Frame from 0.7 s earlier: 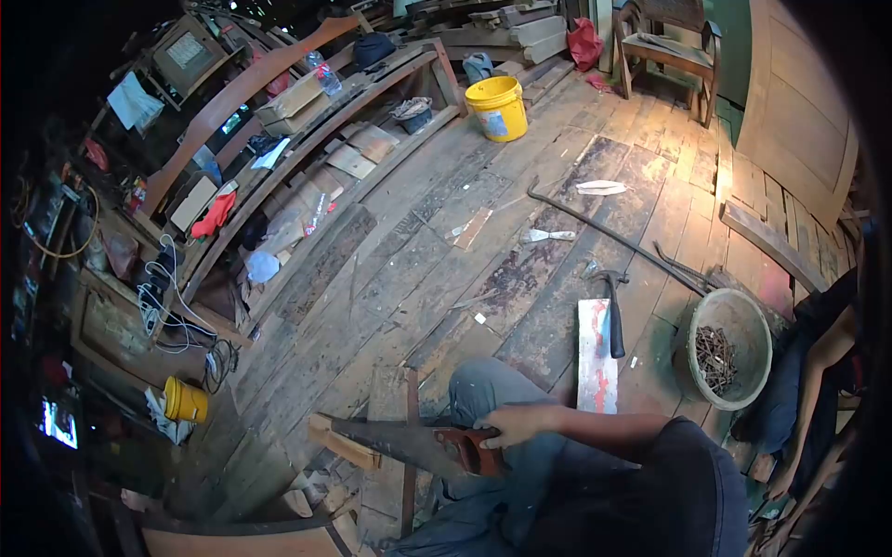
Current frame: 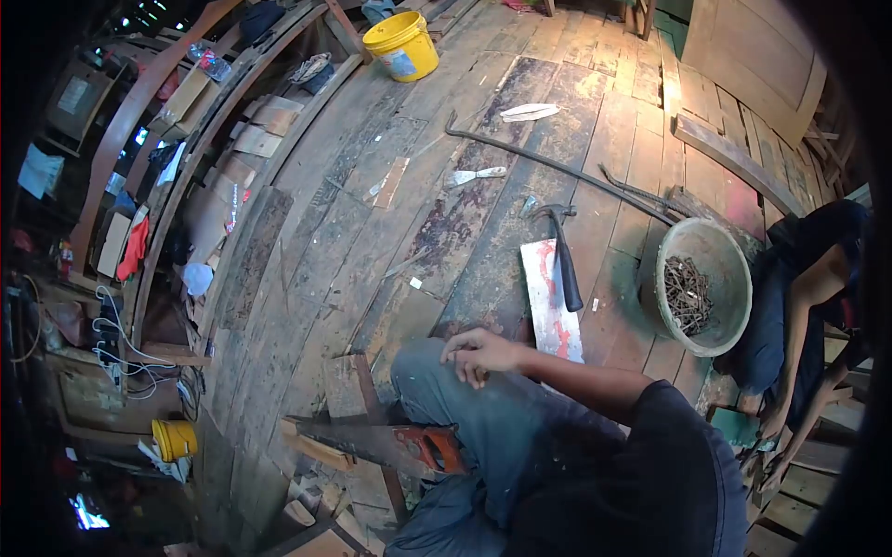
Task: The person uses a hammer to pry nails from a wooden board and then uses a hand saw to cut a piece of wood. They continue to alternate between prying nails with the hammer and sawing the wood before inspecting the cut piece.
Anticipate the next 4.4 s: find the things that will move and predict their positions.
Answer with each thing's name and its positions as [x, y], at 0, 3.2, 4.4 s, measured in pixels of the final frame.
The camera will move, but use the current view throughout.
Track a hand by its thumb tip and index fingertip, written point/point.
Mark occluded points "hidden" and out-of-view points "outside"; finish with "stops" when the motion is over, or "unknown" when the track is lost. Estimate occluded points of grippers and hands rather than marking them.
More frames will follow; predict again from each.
claw hammer with black grip: [564, 255] [412, 356] [318, 514]
left hand: [363, 551]/[340, 550] [375, 503]/[357, 492] [388, 542]/[356, 536]
right hand: [455, 351]/[448, 359] [421, 404]/[423, 402] [379, 538]/[372, 523]

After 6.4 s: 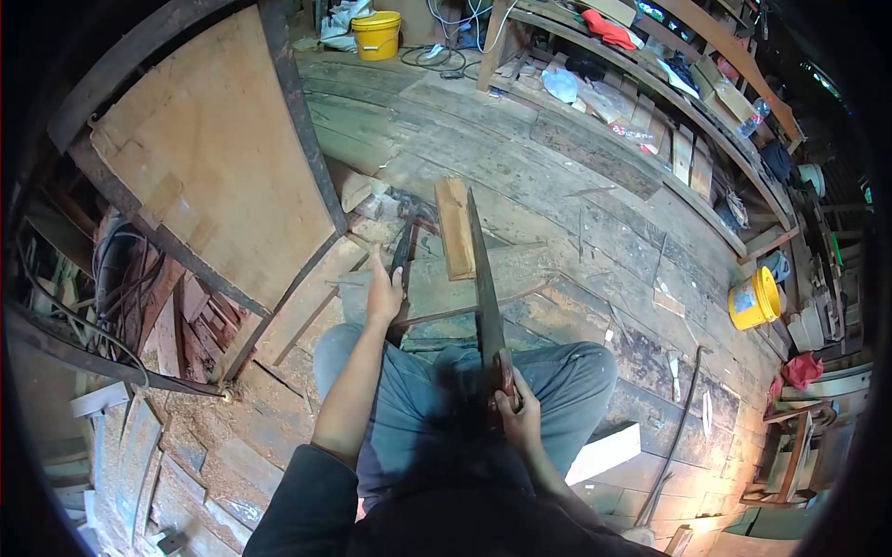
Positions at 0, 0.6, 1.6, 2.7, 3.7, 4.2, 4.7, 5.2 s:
hand saw with red-brown handle: [489, 309] [488, 301] [475, 294] [486, 292] [492, 330] [491, 329] [492, 335] [489, 320]
left hand: [398, 271]/[375, 244] [399, 272]/[375, 246] [390, 271]/[368, 255] [394, 271]/[368, 251] [395, 270]/[369, 250] [406, 274]/[382, 242] [416, 286]/[425, 263] [406, 311]/[413, 317]
right hand: [499, 392]/[508, 369] [499, 392]/[520, 350] [483, 363]/[497, 333] [500, 357]/[512, 332] [515, 421]/[530, 391] [513, 427]/[524, 399] [510, 423]/[523, 392] [503, 392]/[517, 362]

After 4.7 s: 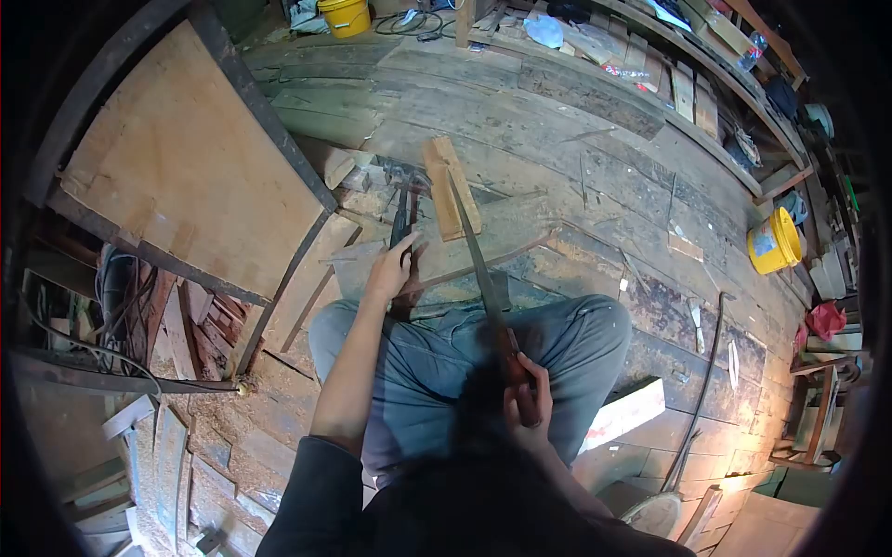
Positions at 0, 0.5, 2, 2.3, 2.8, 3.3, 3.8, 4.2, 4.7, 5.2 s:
hand saw with red-brown handle: [489, 295] [484, 282] [470, 251] [485, 290] [482, 295] [461, 234] [485, 268] [474, 265] [455, 218] [493, 311]
left hand: [407, 253]/[412, 228] [401, 280]/[408, 285] [403, 283]/[414, 286] [407, 281]/[417, 282] [403, 281]/[419, 279] stops
right hand: [512, 391]/[523, 357] [504, 357]/[514, 323] [495, 324]/[503, 300] [508, 375]/[518, 351] [508, 387]/[517, 362] [486, 300]/[491, 272] [517, 346]/[527, 320] [499, 347]/[506, 321] [480, 278]/[484, 248] [518, 409]/[534, 378]

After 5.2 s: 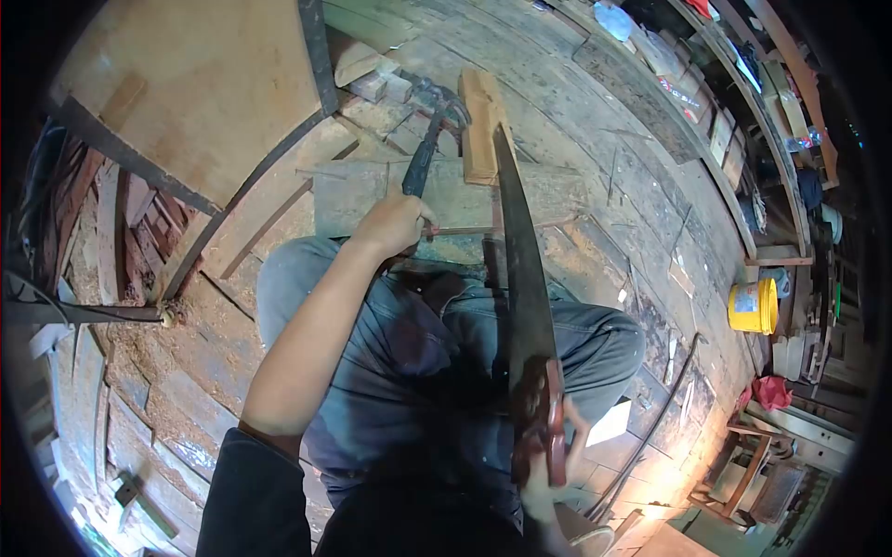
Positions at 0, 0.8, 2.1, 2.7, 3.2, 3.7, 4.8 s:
hand saw with red-brown handle: [528, 299] [515, 302] [510, 150] [514, 184] [511, 290] [508, 155] [524, 285]
right hand: [535, 429]/[560, 395] [520, 438]/[541, 408] [513, 229]/[530, 194] [515, 286]/[535, 255] [505, 415]/[533, 388] [506, 236]/[525, 197] [523, 407]/[546, 375]

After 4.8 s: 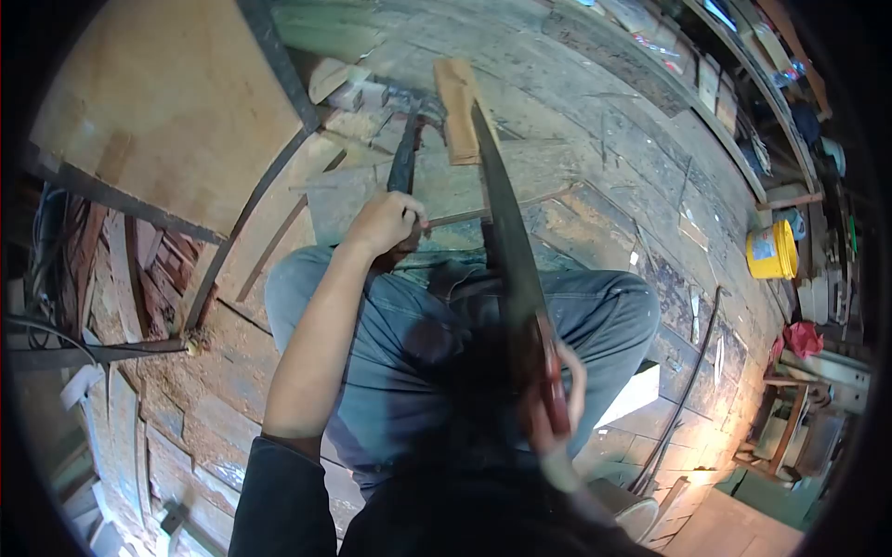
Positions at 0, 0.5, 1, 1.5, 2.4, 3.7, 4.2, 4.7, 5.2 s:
hand saw with red-brown handle: [514, 258] [487, 128] [519, 278] [577, 127] [534, 164] [520, 178] stops
claw hammer with black grip: [404, 157] [406, 154] [403, 158] [410, 167] [414, 171] [397, 168] [402, 161] [369, 128] [384, 64]
wood block with green painted face: [461, 111] [461, 111] [461, 111] [461, 111] [461, 111] [472, 77] [488, 72] [482, 75] [470, 74]
left hand: [408, 213]/[420, 220] [408, 213]/[421, 220] [409, 213]/[422, 220] [400, 214]/[414, 221] [401, 201]/[398, 149] [395, 198]/[378, 136] [410, 195]/[388, 146] [395, 176]/[382, 118] [398, 182]/[437, 151]
right hand: [535, 381]/[554, 346] [504, 197]/[514, 155] [538, 404]/[565, 361] [579, 203]/[599, 173] [534, 246]/[538, 205] [496, 44]/[490, 12] [515, 38]/[505, 6] [499, 38]/[499, 6] [481, 42]/[482, 5]

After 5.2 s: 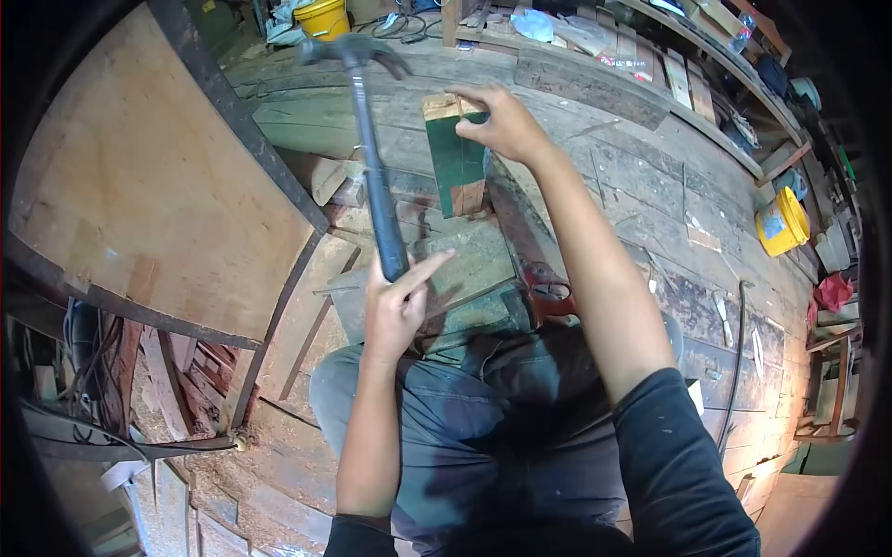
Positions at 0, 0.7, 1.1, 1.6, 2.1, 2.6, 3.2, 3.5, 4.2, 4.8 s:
hand saw with red-brown handle: [524, 248] [524, 248] [524, 248] [524, 248] [524, 248] [524, 234] [548, 221] [617, 135] [526, 151] [516, 180]
claw hammer with black grip: [375, 174] [423, 173] [421, 171] [433, 175] [452, 159] [434, 159] [437, 149] stops
wood block with green painted face: [457, 156] [465, 154] [465, 156] [466, 156] [482, 148] [478, 148] [468, 151] stops
left hand: [412, 283]/[441, 250] [431, 278]/[457, 250] [427, 279]/[452, 245] [440, 278]/[467, 247] [452, 266]/[469, 264] stops
right hand: [458, 127]/[450, 88] [466, 123]/[465, 82] [463, 122]/[461, 81] [462, 127]/[461, 86] [531, 191]/[545, 155] [539, 311]/[546, 294] [563, 276]/[573, 266] [629, 274]/[632, 256] [554, 269]/[560, 258] [529, 312]/[539, 301]

